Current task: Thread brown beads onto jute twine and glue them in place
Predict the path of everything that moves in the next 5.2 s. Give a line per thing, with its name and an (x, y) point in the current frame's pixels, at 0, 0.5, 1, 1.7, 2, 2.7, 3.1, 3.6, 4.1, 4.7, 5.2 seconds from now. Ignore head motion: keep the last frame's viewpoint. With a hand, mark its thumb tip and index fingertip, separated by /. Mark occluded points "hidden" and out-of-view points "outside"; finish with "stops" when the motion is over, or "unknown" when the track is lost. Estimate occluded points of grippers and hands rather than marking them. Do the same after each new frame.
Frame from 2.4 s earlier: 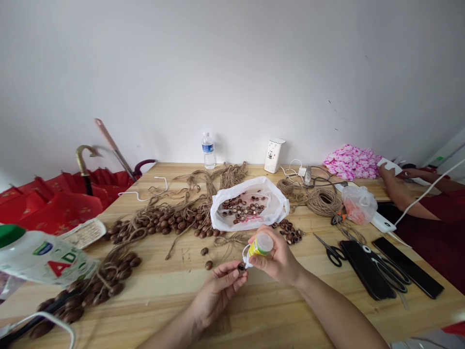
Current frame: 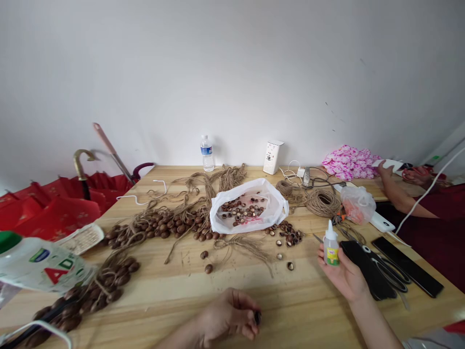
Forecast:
small glue bottle with yellow label: (331, 247) (328, 256) (324, 254) stops
brown shell bead: (257, 317) (246, 277) (242, 272) (242, 270) (237, 263) (234, 260) (234, 261) (234, 262) (235, 262) (237, 266) (240, 271)
left hand: (257, 311)/(259, 307) (245, 278)/(246, 272) (241, 272)/(241, 267) (239, 272)/(240, 265) (235, 266)/(235, 259) (230, 262)/(234, 255) (231, 263)/(234, 255) (231, 263)/(235, 255) (232, 263)/(235, 257) (237, 266)/(238, 261) (240, 269)/(243, 265)
right hand: (337, 246)/(326, 243) (319, 259)/(327, 251) (328, 270)/(332, 262) (252, 278)/(252, 282) (255, 285)/(254, 280) (248, 289)/(250, 290) (251, 274)/(243, 278) (244, 288)/(246, 293) (251, 253)/(253, 255) (249, 263)/(252, 265) (246, 268)/(248, 269)

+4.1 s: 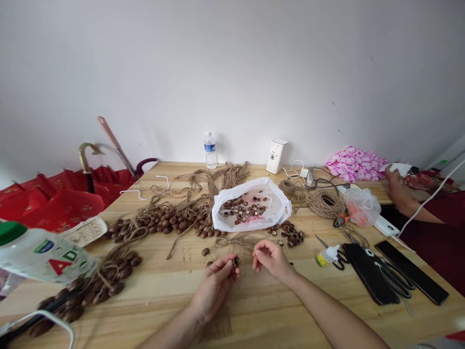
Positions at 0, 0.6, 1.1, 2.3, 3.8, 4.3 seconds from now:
brown shell bead: (236, 261) (239, 265) (242, 270) (244, 275) stops
left hand: (234, 261)/(237, 256) (238, 265)/(240, 260) (242, 268)/(245, 264) (243, 272)/(247, 269) stops
right hand: (253, 252)/(254, 255) (250, 263)/(254, 265) (248, 267)/(250, 268) (248, 273)/(251, 273) (250, 272)/(250, 272) (295, 228)/(295, 236)

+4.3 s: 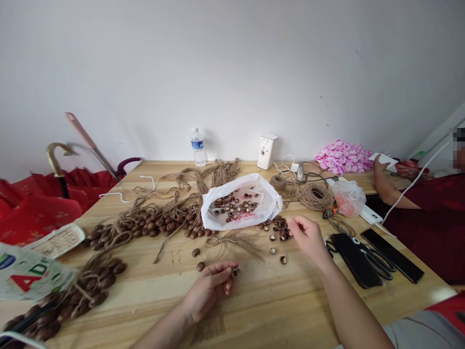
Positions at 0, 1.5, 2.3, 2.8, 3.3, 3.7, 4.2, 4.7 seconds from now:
brown half shell: (273, 251) (242, 273) hidden hidden hidden hidden hidden hidden
left hand: (234, 269)/(237, 265) (233, 266)/(236, 262) (235, 270)/(241, 268) (235, 272)/(239, 264) (233, 271)/(235, 263) (231, 268)/(230, 257) (231, 268)/(221, 263) (233, 268)/(232, 253)
right hand: (285, 223)/(285, 230) (243, 279)/(239, 274) (242, 275)/(233, 273) (244, 274)/(238, 266) (244, 278)/(237, 269) stops

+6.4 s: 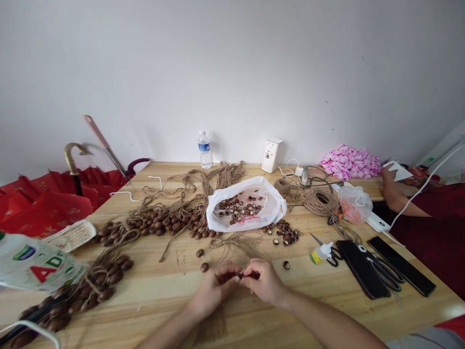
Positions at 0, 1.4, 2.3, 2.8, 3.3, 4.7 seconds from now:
brown shell bead: (240, 275) (242, 274) (238, 279) (232, 279) (229, 278) (220, 269)
left hand: (242, 277)/(245, 274) (244, 277)/(240, 277) (238, 270)/(239, 270) (239, 279)/(240, 280) (233, 275)/(233, 279) (235, 294)/(249, 277)
right hand: (237, 279)/(244, 281) (235, 284)/(245, 283) (237, 281)/(243, 284) (271, 232)/(269, 231) (257, 221)/(259, 216) (258, 238)/(253, 240)

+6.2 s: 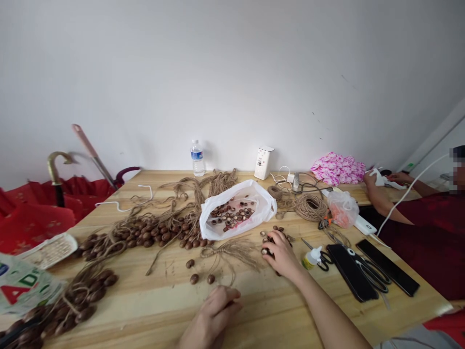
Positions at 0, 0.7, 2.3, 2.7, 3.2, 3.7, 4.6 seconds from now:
small glue bottle with yellow label: (312, 258) (312, 258) (314, 256) (295, 249) (256, 267) (243, 273) (244, 249)
brown shell bead: hidden (267, 240) (232, 283) (233, 285) (232, 283) (232, 287) (230, 283)
left hand: (229, 312)/(247, 306) (232, 305)/(245, 299) (229, 288)/(234, 274) (229, 288)/(234, 277) (229, 283)/(235, 278) (230, 286)/(236, 283) (229, 283)/(234, 279)
right hand: (265, 256)/(263, 249) (266, 240)/(263, 241) (307, 253)/(326, 241) (291, 255)/(295, 236) (254, 281)/(247, 262) (242, 288)/(237, 269) (236, 247)/(242, 244)

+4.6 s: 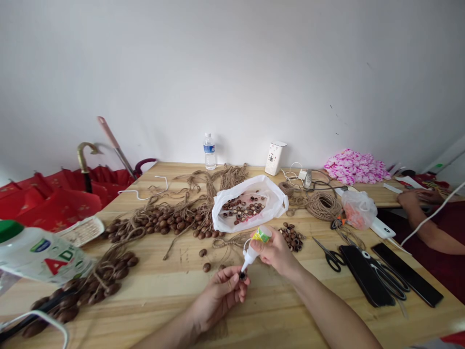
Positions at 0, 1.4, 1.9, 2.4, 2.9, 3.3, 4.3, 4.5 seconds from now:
small glue bottle with yellow label: (257, 244) (257, 258) (257, 258) (251, 262) (258, 257) (258, 244) stops
left hand: (241, 275)/(246, 272) (241, 274)/(245, 279) (241, 275)/(244, 279) (241, 276)/(244, 281) (240, 274)/(244, 273) stops
right hand: (250, 242)/(254, 239) (244, 270)/(249, 258) (243, 271)/(246, 257) (243, 274)/(246, 256) (247, 266)/(252, 251) (253, 239)/(258, 232) (250, 244)/(256, 239) (250, 244)/(257, 238)

